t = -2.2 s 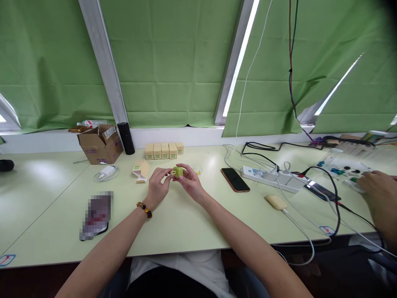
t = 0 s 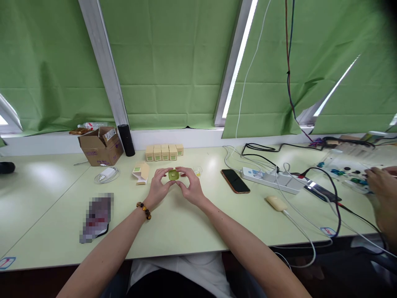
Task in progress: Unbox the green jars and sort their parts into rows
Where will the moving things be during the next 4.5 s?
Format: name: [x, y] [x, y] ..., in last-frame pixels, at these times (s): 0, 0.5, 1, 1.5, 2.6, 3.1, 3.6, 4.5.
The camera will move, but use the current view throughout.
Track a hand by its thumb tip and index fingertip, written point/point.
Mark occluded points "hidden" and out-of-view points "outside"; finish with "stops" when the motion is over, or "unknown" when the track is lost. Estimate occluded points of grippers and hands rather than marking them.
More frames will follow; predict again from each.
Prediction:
green jar base: [174, 175] [176, 179] [175, 179] [163, 169] [161, 165] [158, 165] [159, 168] [158, 174]
left hand: [175, 180]/[174, 169] [177, 183]/[179, 173] [173, 181]/[178, 172] [164, 173]/[161, 163] [159, 165]/[161, 164] [153, 164]/[157, 169] [158, 173]/[161, 173] [158, 179]/[159, 180]
right hand: [178, 181]/[175, 171] [181, 178]/[174, 179] [181, 177]/[176, 179] [180, 170]/[177, 172] [179, 187]/[175, 188] [178, 188]/[175, 190] stops

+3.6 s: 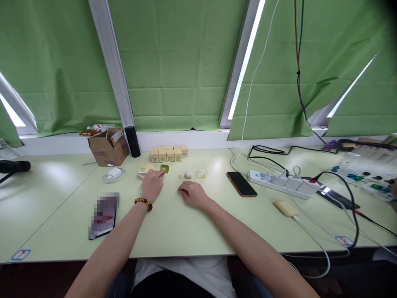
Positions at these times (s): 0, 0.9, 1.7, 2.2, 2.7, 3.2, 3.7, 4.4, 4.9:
small tan carton with green label: [185, 151] [185, 151] [185, 151] [185, 151] [185, 151] [185, 152] [185, 151] [179, 185] [180, 183]
left hand: [163, 174]/[166, 174] [163, 180]/[164, 181] [162, 177]/[163, 178] [175, 189]/[177, 189] [175, 189]/[176, 189] [175, 190]/[177, 189] [175, 190]/[177, 189] [167, 182]/[171, 173] [171, 183]/[174, 174]
right hand: [182, 190]/[179, 193] [182, 191]/[179, 194] [182, 190]/[179, 193] [193, 168]/[189, 168] [190, 160]/[187, 155] [189, 157]/[186, 148] [188, 157]/[184, 150] [180, 188]/[181, 176] [182, 187]/[186, 176]

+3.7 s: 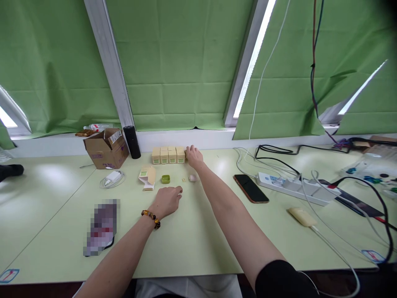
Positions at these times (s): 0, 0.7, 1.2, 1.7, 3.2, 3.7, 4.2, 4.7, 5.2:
small tan carton with green label: [188, 153] [185, 195] [185, 192] [188, 190] [190, 187] [190, 189] [191, 190] [189, 189] [189, 187]
left hand: [179, 195]/[181, 194] [170, 187]/[174, 178] [174, 188]/[177, 179] [182, 186]/[188, 180] [184, 189]/[186, 180] [181, 191]/[191, 182] [183, 191]/[188, 180] stops
right hand: [191, 158]/[187, 151] [185, 194]/[185, 181] [187, 194]/[191, 181] [192, 188]/[196, 178] [192, 191]/[193, 177] [192, 191]/[194, 173] [195, 187]/[201, 171] [199, 183]/[199, 172] [210, 174]/[208, 167]

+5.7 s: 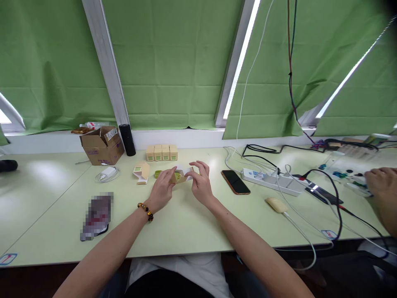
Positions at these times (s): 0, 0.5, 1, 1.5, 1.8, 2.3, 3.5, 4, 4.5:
small tan carton with green label: [175, 177] [175, 177] [175, 177] [172, 175] [165, 170] [163, 166] [179, 172] [181, 169] [178, 168]
green jar with pale insert: [177, 175] [177, 175] [180, 175] [182, 175] [186, 176] [175, 197] stops
clear plastic jar cover: hidden hidden hidden hidden [184, 177] [175, 202] stops
left hand: [172, 183]/[177, 166] [171, 182]/[176, 166] [171, 183]/[183, 171] [165, 181]/[180, 168] [162, 176]/[169, 161] [162, 169]/[157, 161] [170, 173]/[170, 166] [176, 180]/[172, 166] [175, 179]/[171, 166]
right hand: [195, 176]/[184, 178] [191, 179]/[185, 184] [185, 177]/[183, 177] [186, 174]/[188, 176] [190, 170]/[193, 174] [176, 193]/[175, 194] [183, 176]/[178, 175] [183, 174]/[181, 173] [180, 173]/[181, 172]

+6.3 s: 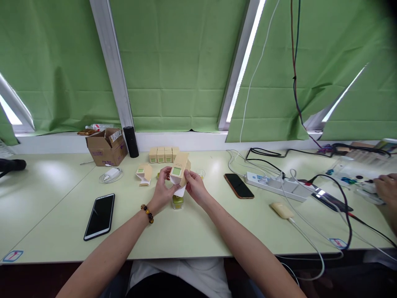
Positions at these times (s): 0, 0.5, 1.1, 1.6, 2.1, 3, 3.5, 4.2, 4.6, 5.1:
small tan carton with green label: [179, 171] [182, 170] [186, 172] [183, 172] [168, 167] [178, 170] [158, 158] [129, 174] [133, 174] [133, 174]
left hand: [181, 183]/[173, 169] [174, 177]/[176, 175] [173, 175]/[175, 175] [176, 176]/[177, 177] [164, 173]/[164, 172] [177, 181]/[180, 174] [156, 163]/[154, 162] [125, 173]/[122, 168] [131, 174]/[127, 169] [129, 165]/[126, 159]
right hand: [185, 169]/[178, 173] [186, 168]/[182, 169] [187, 170]/[187, 170] [183, 171]/[182, 172] [180, 176]/[181, 170] [189, 170]/[180, 171] [189, 170]/[178, 170] [186, 170]/[179, 173] stops

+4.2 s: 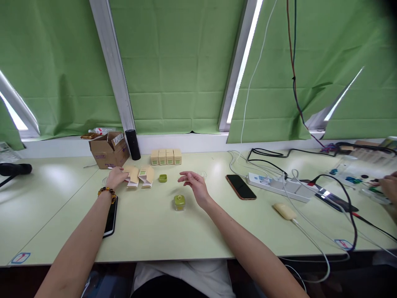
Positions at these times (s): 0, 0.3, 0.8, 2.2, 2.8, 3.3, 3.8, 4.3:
green jar with pale insert: [179, 202] [179, 202] [179, 202] [174, 179] [177, 180] [178, 178] [173, 181] [163, 176]
clear plastic jar cover: [179, 208] [179, 208] [179, 208] [178, 178] [181, 181] [182, 180] [179, 182] [180, 179]
left hand: [127, 176]/[125, 171] [133, 176]/[129, 172] [131, 168]/[128, 162] [174, 182]/[173, 173] [174, 184]/[172, 173] [173, 178]/[174, 174] [172, 177]/[170, 178] [162, 172]/[160, 175]
right hand: [187, 172]/[181, 175] [187, 172]/[180, 175] [188, 172]/[182, 174] [177, 182]/[177, 178] [181, 186]/[182, 175] [184, 177]/[183, 174] [175, 186]/[177, 176] [179, 180]/[181, 174]

